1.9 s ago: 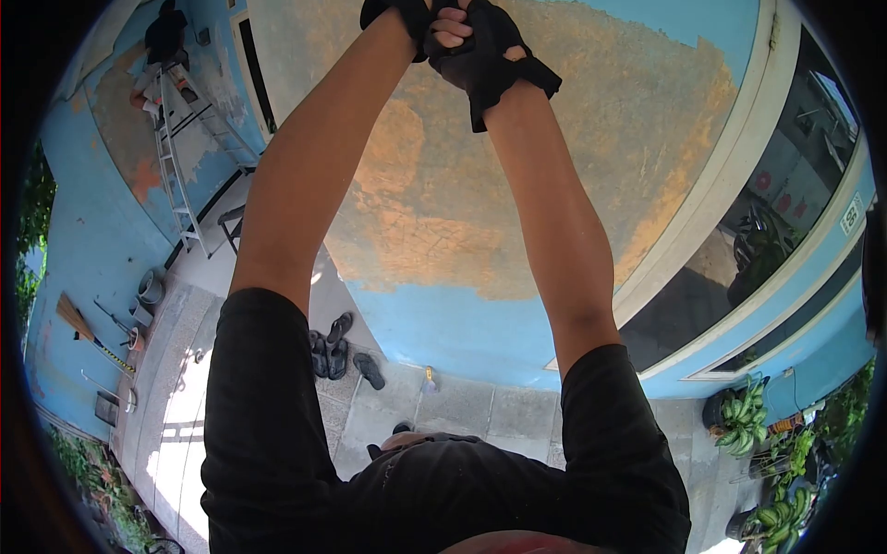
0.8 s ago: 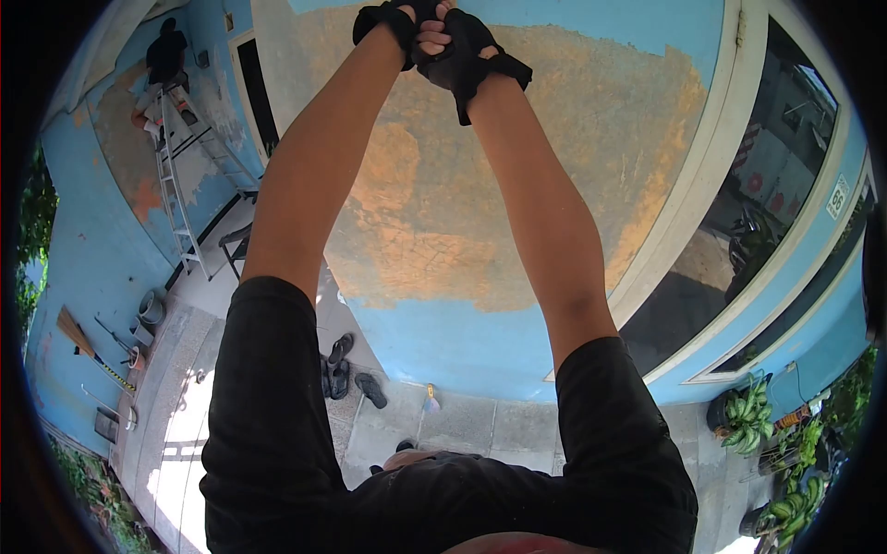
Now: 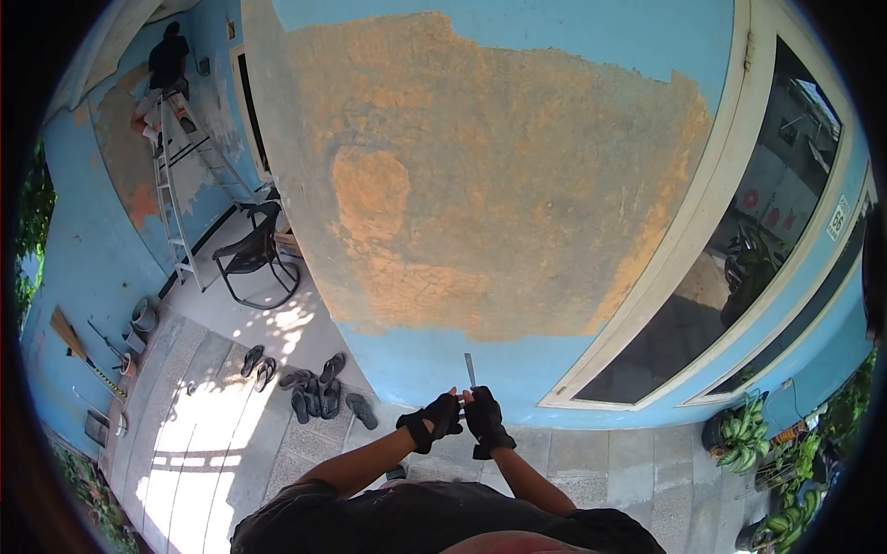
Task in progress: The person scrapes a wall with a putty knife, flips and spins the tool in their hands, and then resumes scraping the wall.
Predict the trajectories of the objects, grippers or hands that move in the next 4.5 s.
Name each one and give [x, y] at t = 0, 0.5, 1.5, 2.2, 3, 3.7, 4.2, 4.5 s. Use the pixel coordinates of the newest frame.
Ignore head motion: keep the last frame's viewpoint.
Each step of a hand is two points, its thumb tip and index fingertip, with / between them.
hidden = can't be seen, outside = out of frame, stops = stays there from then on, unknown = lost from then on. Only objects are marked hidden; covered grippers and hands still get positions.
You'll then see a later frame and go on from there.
metal putty knife with black handle: [473, 384] [480, 350] [449, 357] [386, 386] [425, 365] [467, 340] [418, 346] [393, 327]
left hand: [454, 387]/[470, 400] [470, 367]/[496, 372] [368, 379]/[418, 381] [310, 401]/[363, 395] [399, 355]/[429, 347] [449, 326]/[477, 328] [396, 314]/[400, 327] [363, 293]/[370, 307]
right hand: [466, 388]/[465, 391] [475, 368]/[483, 363] [441, 370]/[448, 374] [367, 407]/[386, 396] [410, 401]/[420, 380] [481, 350]/[468, 365] [435, 356]/[421, 352] [411, 340]/[400, 337]

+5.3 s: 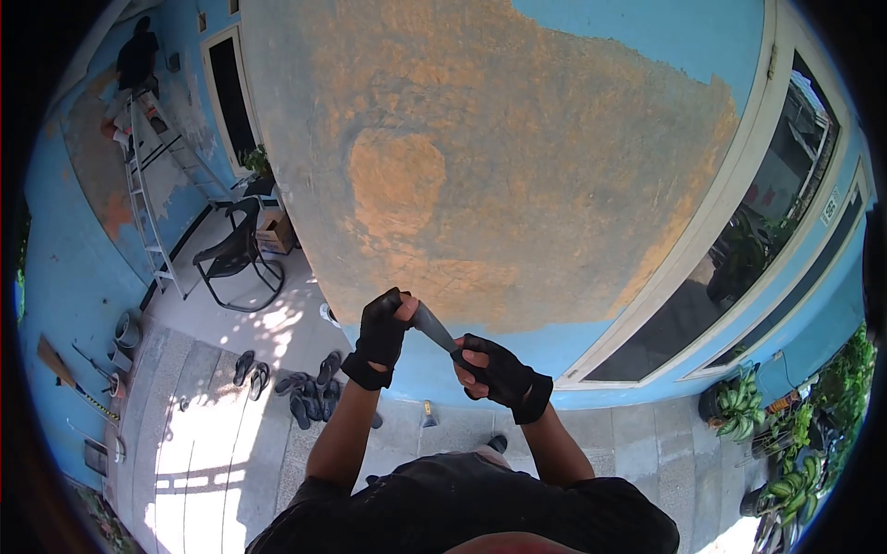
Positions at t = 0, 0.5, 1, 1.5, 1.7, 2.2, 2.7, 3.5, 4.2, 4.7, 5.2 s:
metal putty knife with black handle: [445, 341] [487, 297] [549, 86] [552, 72] [544, 60] [543, 48] [544, 41] [539, 41] [540, 40] [540, 38] [515, 230]
left hand: [412, 300]/[414, 313] [404, 278]/[412, 289] [537, 85]/[538, 110] [541, 38]/[566, 55] [535, 25]/[554, 38] [538, 14]/[555, 32] [535, 17]/[553, 34] [531, 10]/[547, 30] [533, 14]/[545, 37] [537, 13]/[547, 35] [498, 199]/[514, 226]
right hand: [467, 351]/[451, 348] [507, 314]/[489, 304] [549, 115]/[560, 90] [570, 78]/[567, 71] [561, 68]/[559, 58] [554, 54]/[559, 45] [553, 52]/[559, 44] [546, 55]/[551, 47] [541, 53]/[552, 47] [541, 49]/[552, 45] [530, 240]/[515, 234]

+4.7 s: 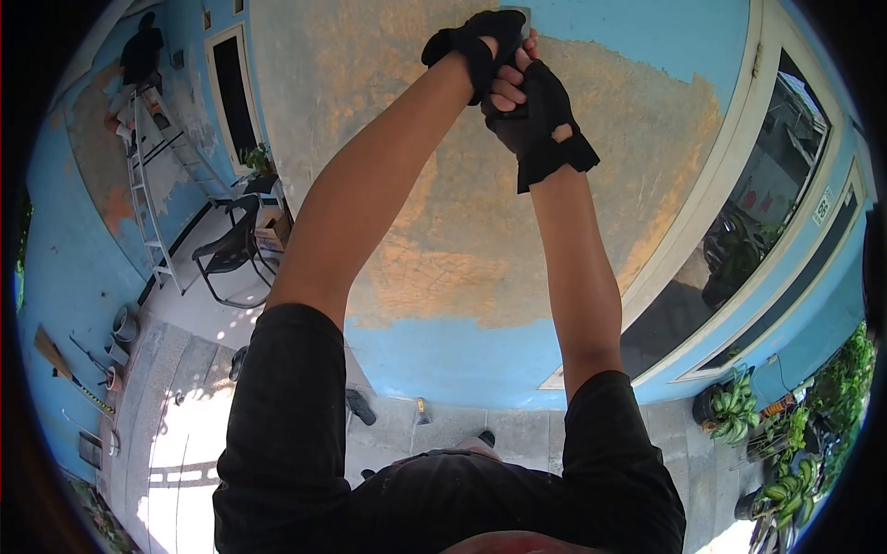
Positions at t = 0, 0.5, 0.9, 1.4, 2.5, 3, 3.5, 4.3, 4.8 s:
metal putty knife with black handle: [523, 42] [500, 220] [510, 284] [542, 322] [522, 268] [524, 68] [523, 51] [514, 55] [514, 49]
left hand: [522, 19]/[531, 39] [485, 192]/[501, 218] [492, 303]/[496, 321] [527, 341]/[527, 326] [529, 248]/[545, 265] [526, 44]/[537, 65] [523, 36]/[532, 59] [512, 41]/[517, 60] [513, 35]/[524, 54]
right hand: [521, 52]/[531, 47] [513, 228]/[499, 223] [502, 300]/[502, 286] [545, 335]/[535, 325] [543, 292]/[529, 283] [540, 72]/[545, 67] [534, 62]/[535, 49] [525, 67]/[527, 56] [522, 57]/[525, 43]

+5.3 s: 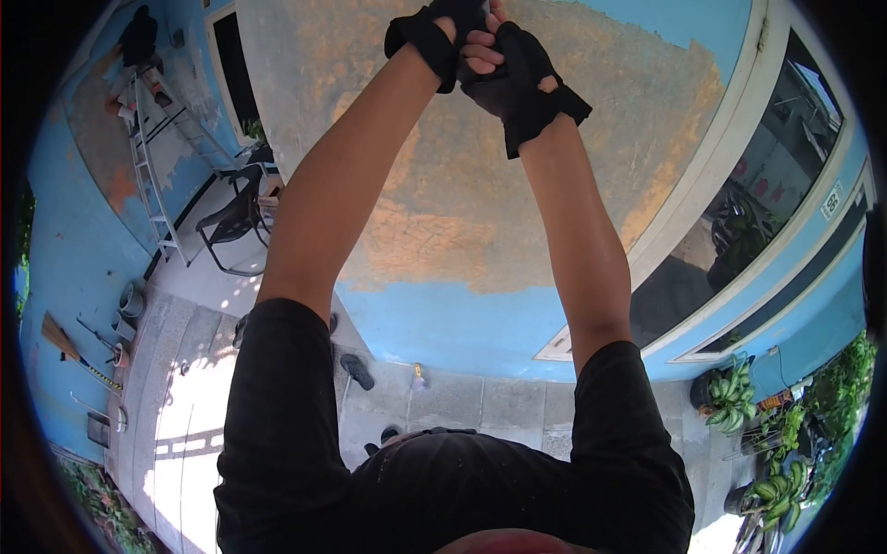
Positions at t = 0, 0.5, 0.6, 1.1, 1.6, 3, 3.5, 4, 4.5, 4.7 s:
metal putty knife with black handle: [486, 11] [490, 28] [485, 28] [494, 233] [510, 247] [473, 54] [495, 24] stops
left hand: outside/[497, 21] [488, 6]/[500, 23] [485, 5]/[499, 22] [492, 202]/[501, 223] [510, 216]/[519, 239] [470, 22]/[491, 37] [500, 0]/[509, 18] [499, 0]/[510, 9] [496, 6]/[509, 15] [495, 10]/[506, 20]
right hand: [492, 20]/[497, 13] [497, 31]/[495, 18] [491, 33]/[488, 20] [508, 246]/[506, 249] [526, 265]/[522, 267] [492, 60]/[495, 57] [508, 33]/[506, 27] [512, 27]/[512, 24] [506, 27]/[505, 23] [503, 29]/[502, 24]

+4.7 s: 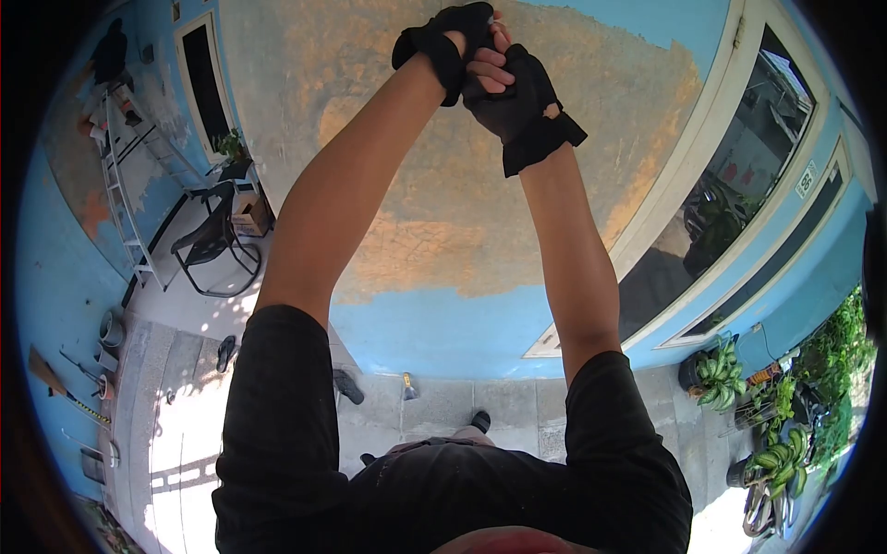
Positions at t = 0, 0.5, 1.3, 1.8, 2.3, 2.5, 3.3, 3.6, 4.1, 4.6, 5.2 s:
left hand: [490, 13]/[499, 24] outside/[486, 9] outside outside/[477, 11] outside outside/[474, 5] unknown
right hand: [502, 32]/[503, 27] [494, 12]/[496, 9] [488, 2]/outside [492, 24]/[487, 15] [494, 6]/[499, 5] [492, 9]/[495, 8] [491, 13]/[497, 12] [491, 3]/[496, 1] [483, 2]/[486, 2] [488, 12]/[493, 14] [502, 21]/[505, 19]

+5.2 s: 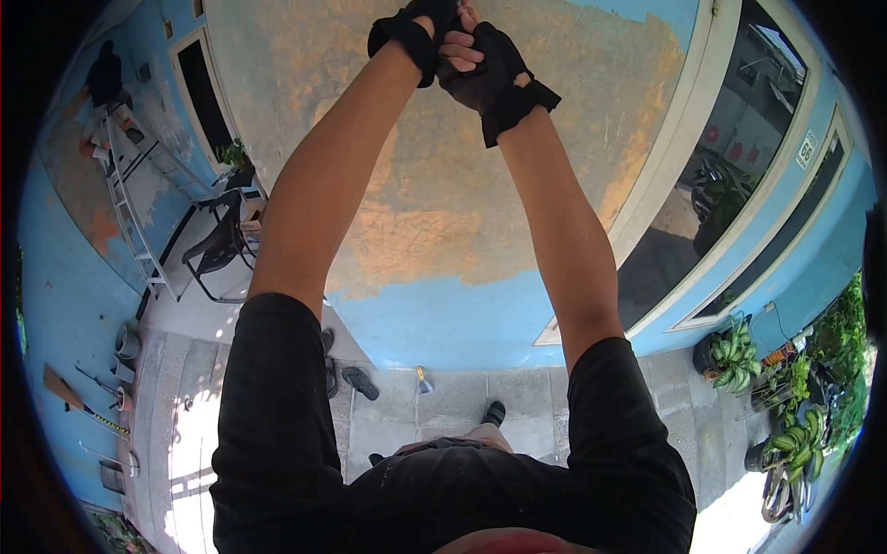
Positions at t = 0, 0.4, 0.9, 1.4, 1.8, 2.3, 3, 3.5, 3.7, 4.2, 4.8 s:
metal putty knife with black handle: hidden [432, 49] [476, 272] [507, 300] [504, 328] [516, 369] [438, 303] [441, 265] [437, 188] [456, 23] [450, 9]
left hand: [454, 1]/[465, 14] [434, 23]/[445, 39] [458, 298]/[486, 296] [467, 333]/[487, 331] [493, 346]/[515, 335] [510, 369]/[520, 368] [409, 348]/[446, 348] [386, 302]/[420, 285] [399, 198]/[438, 194] outside/[477, 7] outside/[469, 0]
right hand: [468, 12]/[470, 10] [452, 47]/[445, 41] [471, 286]/[475, 271] [502, 320]/[508, 299] [511, 353]/[510, 325] [522, 396]/[526, 358] [434, 322]/[433, 306] [447, 281]/[438, 271] [455, 205]/[441, 180] [472, 21]/[474, 20] [460, 4]/outside

